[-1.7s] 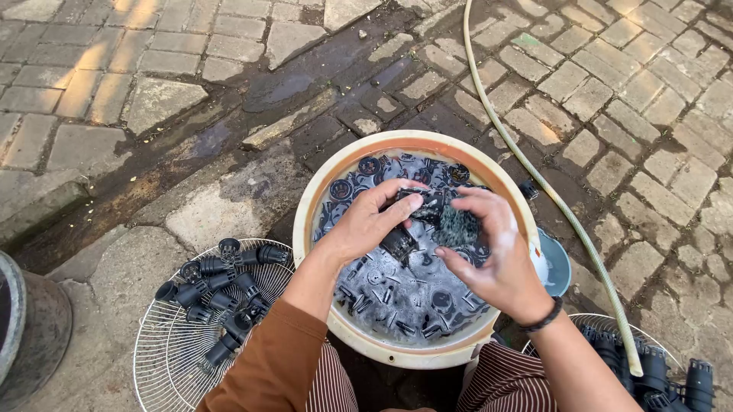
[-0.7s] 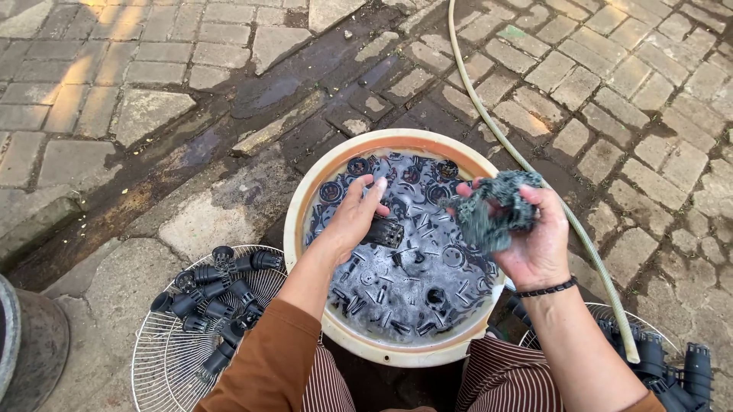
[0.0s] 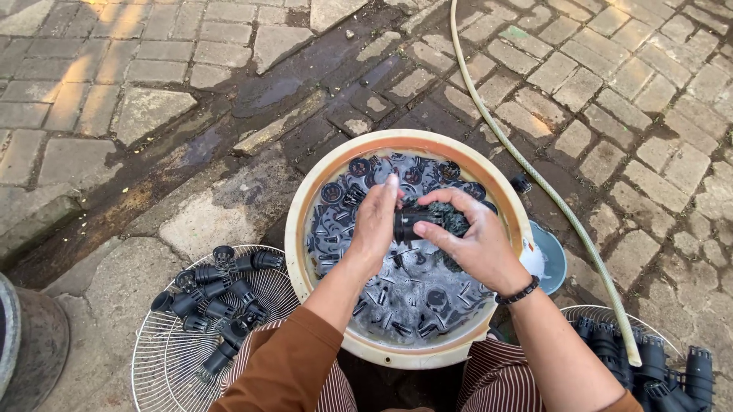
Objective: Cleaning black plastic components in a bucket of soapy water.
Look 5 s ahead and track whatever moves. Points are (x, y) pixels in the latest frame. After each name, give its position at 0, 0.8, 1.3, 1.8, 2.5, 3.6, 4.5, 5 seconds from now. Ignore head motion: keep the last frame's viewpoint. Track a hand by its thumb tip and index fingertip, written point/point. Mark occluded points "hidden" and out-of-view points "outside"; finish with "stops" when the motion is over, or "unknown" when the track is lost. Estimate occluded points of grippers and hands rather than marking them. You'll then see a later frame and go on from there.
dark green scouring pad: (451, 217) (493, 210) (478, 205) (492, 205) (451, 217) (461, 246) (464, 251) (427, 203)
black slotted plastic fitting: (400, 225) (400, 212) (405, 238) (408, 245) hidden hidden hidden hidden
black cylindrical plastic sleeve: (417, 224) (462, 200) (444, 207) (427, 205) (436, 250) (450, 236) (461, 243) (463, 247)
left hand: (391, 182)/(402, 200) (382, 184)/(397, 194) (422, 210)/(423, 203) (425, 216)/(428, 215) (450, 253)/(444, 244) (451, 265)/(454, 252) (455, 270)/(458, 256) (429, 226)/(436, 223)
right hand: (418, 232)/(423, 207) (470, 198)/(473, 182) (451, 207)/(464, 182) (530, 165)/(488, 166) (466, 169)/(455, 192) (445, 206)/(432, 210) (450, 210)/(433, 217) (424, 212)/(430, 196)

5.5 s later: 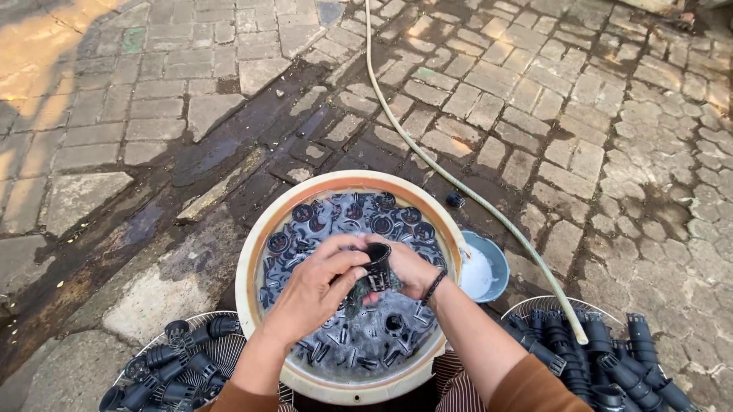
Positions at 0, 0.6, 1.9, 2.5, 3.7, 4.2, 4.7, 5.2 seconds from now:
dark green scouring pad: (362, 291) hidden (370, 219) (390, 218) (365, 255) (365, 243) (375, 262) (373, 256)
black cylindrical plastic sleeve: (377, 264) (334, 242) (344, 245) (361, 257) (341, 264) (337, 259) (350, 257) (346, 255)
left hand: (360, 275)/(365, 261) (350, 255)/(320, 226) (360, 261)/(345, 228) (366, 281)/(358, 262) (361, 280)/(353, 245) (361, 273)/(355, 240) (355, 276)/(354, 233) (354, 270)/(348, 234)
right hand: (369, 236)/(350, 247) (353, 220)/(360, 220) (382, 243)/(377, 192) (376, 235)/(394, 204) (365, 274)/(360, 243) (369, 251)/(367, 231) (367, 267)/(368, 248) (370, 263)/(363, 246)

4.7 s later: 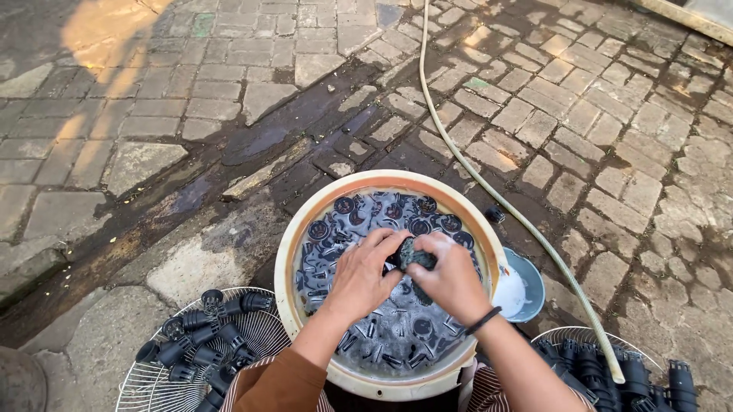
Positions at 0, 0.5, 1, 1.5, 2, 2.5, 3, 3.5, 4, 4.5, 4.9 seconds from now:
dark green scouring pad: (420, 264) (421, 258) (419, 254) (418, 260) (473, 235) (411, 239) (424, 218) (420, 236) (436, 244) (420, 233) (423, 229)
black slotted plastic fitting: hidden hidden hidden hidden hidden (393, 264) (405, 252) (406, 245) (421, 257) (406, 247) (396, 240)
black cylindrical plastic sleeve: (400, 255) (399, 252) (395, 240) (390, 243) (380, 245) (376, 225) (376, 225) (376, 225) hidden hidden hidden
left hand: (399, 275)/(405, 233) (401, 269)/(401, 233) (394, 250)/(398, 219) (387, 250)/(396, 222) (404, 254)/(356, 211) (360, 237)/(379, 241) (401, 250)/(411, 255) (412, 256)/(416, 251) (415, 264)/(419, 257) (398, 242)/(405, 243) (381, 241)/(395, 240)
right hand: (412, 268)/(415, 250) (417, 265)/(413, 246) (417, 247)/(416, 242) (424, 240)/(414, 242) (496, 213)/(454, 201) (401, 235)/(406, 220) (439, 197)/(435, 191) (419, 207)/(426, 223) (445, 205)/(436, 220) (398, 219)/(411, 221) (380, 240)/(397, 234)

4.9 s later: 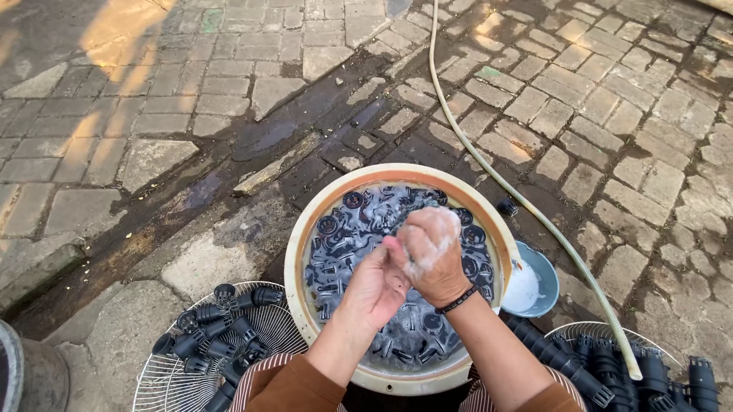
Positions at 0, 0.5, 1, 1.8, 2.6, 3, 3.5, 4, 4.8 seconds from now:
dark green scouring pad: (429, 229) (433, 224) (436, 220) (456, 223) (427, 228) (418, 244) (408, 245) (408, 252) (406, 256)
left hand: (387, 240)/(402, 239) (380, 232)/(383, 230) (388, 234)/(400, 218) (396, 239)/(406, 228) (385, 228)/(398, 222) (380, 225)/(396, 226) (381, 224)/(392, 230) (378, 224)/(386, 229) (381, 223)/(387, 227)
right hand: (384, 240)/(401, 235) (399, 222)/(407, 221) (468, 187)/(435, 197) (472, 189)/(460, 194) (437, 255)/(415, 204) (409, 266)/(410, 230) (403, 262)/(404, 226) (408, 267)/(401, 241) (412, 247)/(408, 245)

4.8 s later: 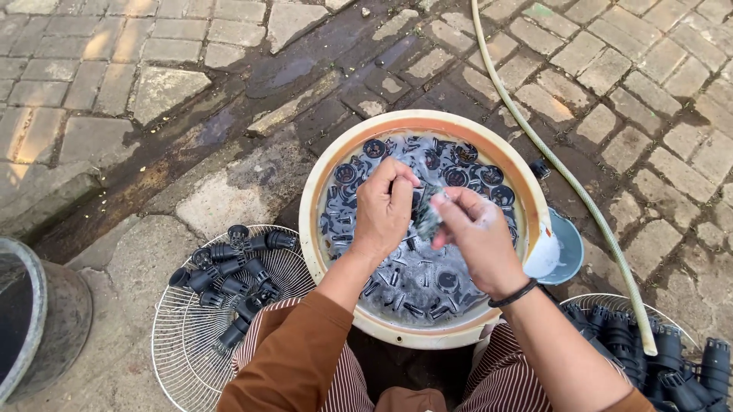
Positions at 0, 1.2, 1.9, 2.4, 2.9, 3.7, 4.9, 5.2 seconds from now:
dark green scouring pad: (428, 214) (447, 180) (448, 190) (445, 198) (460, 203) (522, 184) (551, 266) (583, 257)
black slotted plastic fitting: (413, 203) (411, 222) (411, 222) (411, 222) (411, 222) hidden hidden hidden
black plastic tube connector: (259, 271) (259, 271) (259, 271) (275, 245) (294, 214) (445, 210) (441, 190) (438, 196)
left hand: (403, 176)/(410, 181) (235, 268)/(231, 258) (275, 278)/(251, 259) (288, 289)/(295, 280) (288, 216)/(285, 209) (431, 212)/(432, 212) (420, 202)/(423, 198) (419, 205)/(422, 200)
right hand: (436, 204)/(431, 202) (473, 165)/(451, 155) (467, 174)/(450, 164) (466, 181)/(450, 173) (494, 176)/(460, 174) (532, 174)/(526, 164) (555, 254)/(550, 255) (592, 243)/(596, 237)

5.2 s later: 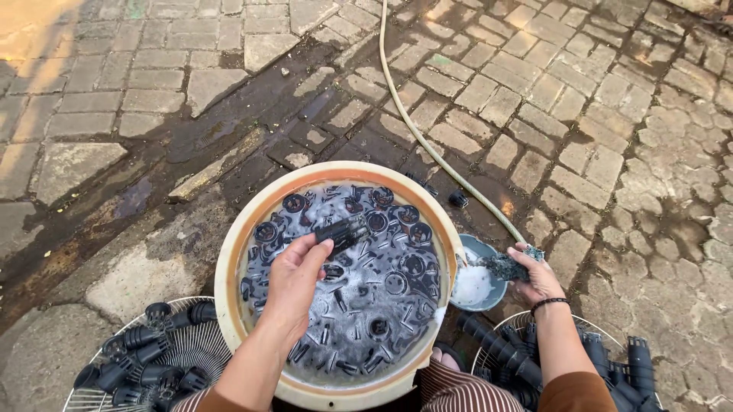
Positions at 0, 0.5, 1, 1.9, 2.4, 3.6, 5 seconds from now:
dark green scouring pad: (507, 267) (479, 289) (486, 282) (555, 225) (508, 212) (358, 237) (384, 220)
black plastic tube connector: (341, 233) (343, 236) (346, 226) (353, 235) (368, 244) (350, 273) (368, 284)
left hand: (328, 245)/(333, 238) (331, 246)/(337, 241) (335, 239)/(340, 234) (341, 246)/(346, 241) (361, 249)/(364, 247) (360, 280)/(363, 268) (351, 267)/(371, 252)
right hand: (512, 253)/(515, 246) (469, 292)/(482, 284) (477, 292)/(480, 286) (548, 202)/(545, 216) (547, 170)/(511, 183) (358, 244)/(366, 229) (402, 190)/(371, 204)

